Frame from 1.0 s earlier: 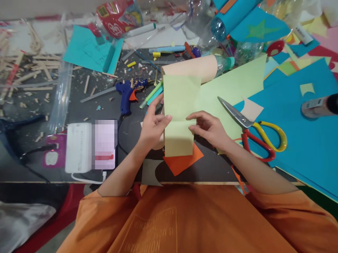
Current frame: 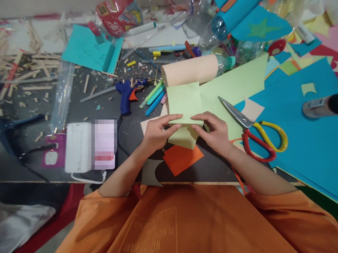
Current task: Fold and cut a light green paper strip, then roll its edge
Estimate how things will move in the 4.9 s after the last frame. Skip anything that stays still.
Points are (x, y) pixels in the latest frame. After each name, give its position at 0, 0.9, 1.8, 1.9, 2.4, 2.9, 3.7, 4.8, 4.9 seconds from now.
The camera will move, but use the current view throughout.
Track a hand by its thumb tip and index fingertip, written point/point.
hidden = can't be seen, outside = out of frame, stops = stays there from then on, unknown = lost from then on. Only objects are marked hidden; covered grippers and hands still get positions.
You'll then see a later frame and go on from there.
light green paper strip: (184, 115) (183, 125) (183, 123) (183, 123) (182, 124) (182, 126) (186, 122) (196, 118) (196, 118)
left hand: (181, 125)/(182, 116) (184, 130)/(186, 126) (178, 116)/(170, 118) (179, 117)/(169, 120) (177, 117)/(167, 121) (171, 112)/(165, 119) (168, 115)/(169, 115) (178, 127)/(179, 105) (179, 127)/(180, 105)
right hand: (190, 125)/(189, 121) (189, 129)/(187, 127) (195, 116)/(198, 115) (195, 116)/(199, 116) (195, 115)/(197, 116) (195, 115)/(197, 116) (200, 110)/(202, 114) (207, 104)/(210, 106) (207, 104)/(210, 106)

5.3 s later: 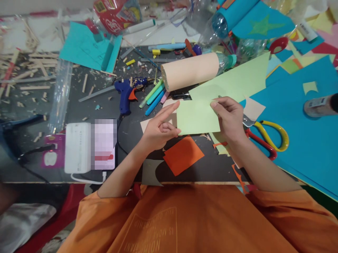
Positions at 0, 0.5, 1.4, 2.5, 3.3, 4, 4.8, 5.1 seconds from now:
light green paper strip: (198, 117) (198, 117) (186, 134) (179, 112) (186, 115) (186, 125) (185, 136) (188, 111)
left hand: (181, 131)/(180, 103) (183, 133)/(182, 101) (174, 123)/(180, 112) (171, 113)/(161, 97) (184, 127)/(182, 114) (182, 125)/(183, 124) (177, 119)/(179, 122) (177, 121)/(170, 102)
right hand: (210, 101)/(211, 104) (210, 100)/(212, 104) (189, 139)/(188, 136) (190, 124)/(197, 122) (190, 125)/(188, 116) (194, 124)/(187, 125) (193, 120)/(192, 119) (193, 117)/(200, 120)

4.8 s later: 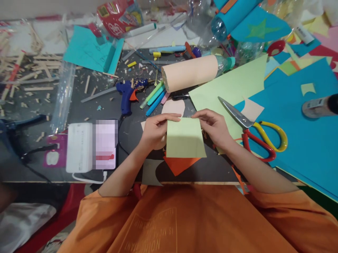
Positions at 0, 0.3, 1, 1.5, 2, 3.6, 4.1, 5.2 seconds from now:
light green paper strip: (185, 136) (187, 111) (179, 119) (177, 116) (178, 116) (183, 121) (185, 123) (186, 125)
scissors with red and yellow handles: (248, 124) (248, 124) (248, 125) (246, 125) (248, 128) hidden (243, 134) (241, 136)
left hand: (177, 120)/(179, 122) (177, 121)/(170, 103) (174, 125)/(180, 114) (172, 123)/(176, 107) (171, 126)/(176, 106) (180, 134)/(184, 110) (180, 137)/(185, 111) (181, 138)/(186, 112)
right hand: (193, 120)/(192, 119) (193, 118)/(200, 120) (251, 129)/(254, 117) (247, 136)/(245, 124) (242, 144)/(240, 125) unknown

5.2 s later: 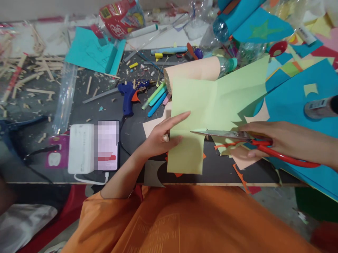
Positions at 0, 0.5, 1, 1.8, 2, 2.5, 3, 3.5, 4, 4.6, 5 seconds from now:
light green paper strip: (189, 126) (191, 127) (191, 127) (192, 128) (192, 127) (192, 128) (193, 128) (191, 125) (187, 106) (187, 103) (200, 139)
light green paper offcut: hidden hidden hidden hidden hidden hidden hidden hidden (187, 148) (186, 147) (183, 164)
scissors with red and yellow handles: (243, 137) (237, 137) (237, 137) (231, 138) (230, 138) (225, 138) (224, 138) (226, 138) (304, 113) (251, 117) (249, 118)
left hand: (183, 139)/(189, 113) (184, 140)/(190, 115) (184, 140)/(192, 114) (186, 141)/(195, 115) (186, 141)/(195, 114) (186, 141)/(195, 115) (186, 141)/(195, 115) (186, 140)/(194, 114) (184, 134)/(187, 108) (185, 132)/(187, 107) (179, 147)/(203, 139)
right hand: (242, 147)/(235, 138) (235, 152)/(230, 138) (235, 150)/(232, 139) unknown

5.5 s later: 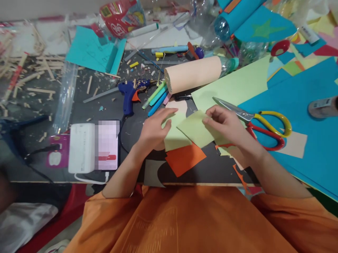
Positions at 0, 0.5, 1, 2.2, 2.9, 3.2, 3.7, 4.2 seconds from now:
light green paper strip: (196, 129) (186, 128) (189, 137) (191, 139) (188, 141) (187, 139) (187, 137) (189, 134)
light green paper offcut: (175, 134) (180, 113) stops
left hand: (169, 120)/(178, 111) (185, 123)/(182, 118) (186, 123)/(189, 122) (187, 127)/(188, 124) (187, 128)/(187, 128) (184, 126)/(186, 126) (182, 125)/(184, 124) (180, 120)/(180, 120)
right hand: (203, 120)/(207, 121) (191, 123)/(200, 122) (192, 122)/(194, 123) (191, 126)/(189, 125) (192, 128)/(189, 128) (194, 127)/(192, 126) (196, 125)/(193, 124) (200, 121)/(197, 121)

